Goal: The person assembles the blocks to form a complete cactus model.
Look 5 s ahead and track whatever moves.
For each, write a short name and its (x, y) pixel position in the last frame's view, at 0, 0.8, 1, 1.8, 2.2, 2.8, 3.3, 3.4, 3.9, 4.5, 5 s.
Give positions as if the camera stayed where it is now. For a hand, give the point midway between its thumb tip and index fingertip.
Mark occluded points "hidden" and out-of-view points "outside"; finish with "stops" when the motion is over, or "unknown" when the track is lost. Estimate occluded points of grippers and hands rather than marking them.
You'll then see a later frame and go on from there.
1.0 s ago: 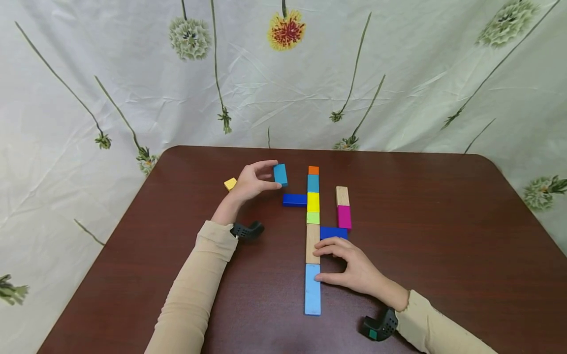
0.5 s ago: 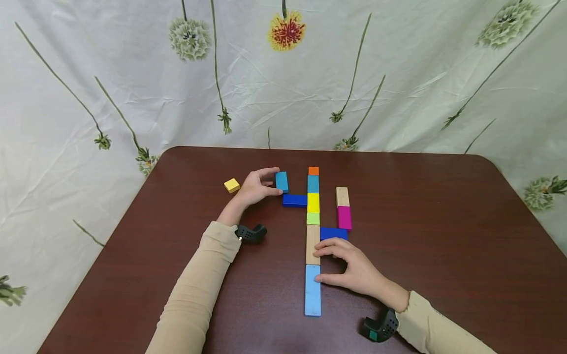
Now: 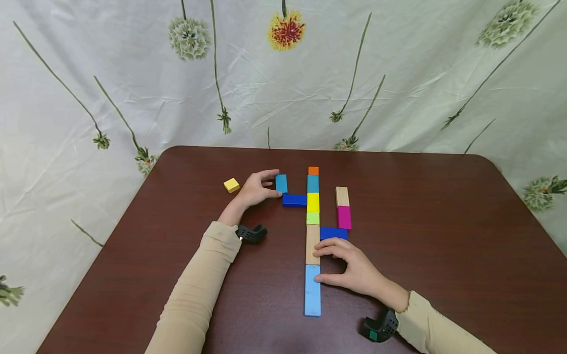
small yellow cube: (231, 185) (231, 185) (231, 185) (231, 185) (231, 185) (231, 185) (232, 184) (232, 184) (234, 175) (251, 158) (272, 156)
left hand: (269, 181) (271, 180) (273, 180) (259, 167) (229, 165) (216, 182) (218, 186) (217, 185) (220, 176) (236, 160) (258, 157)

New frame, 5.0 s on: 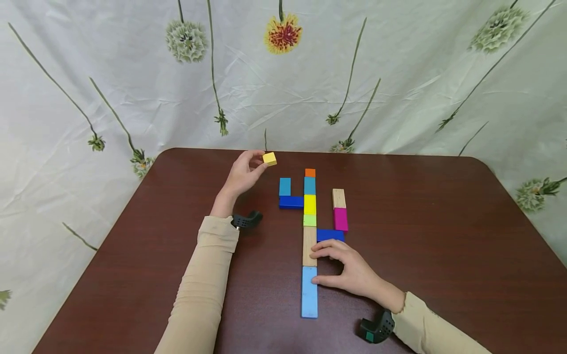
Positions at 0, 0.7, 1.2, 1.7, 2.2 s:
small yellow cube: (269, 158) (280, 166) (281, 171) (282, 172) hidden
left hand: (255, 159) (266, 166) stops

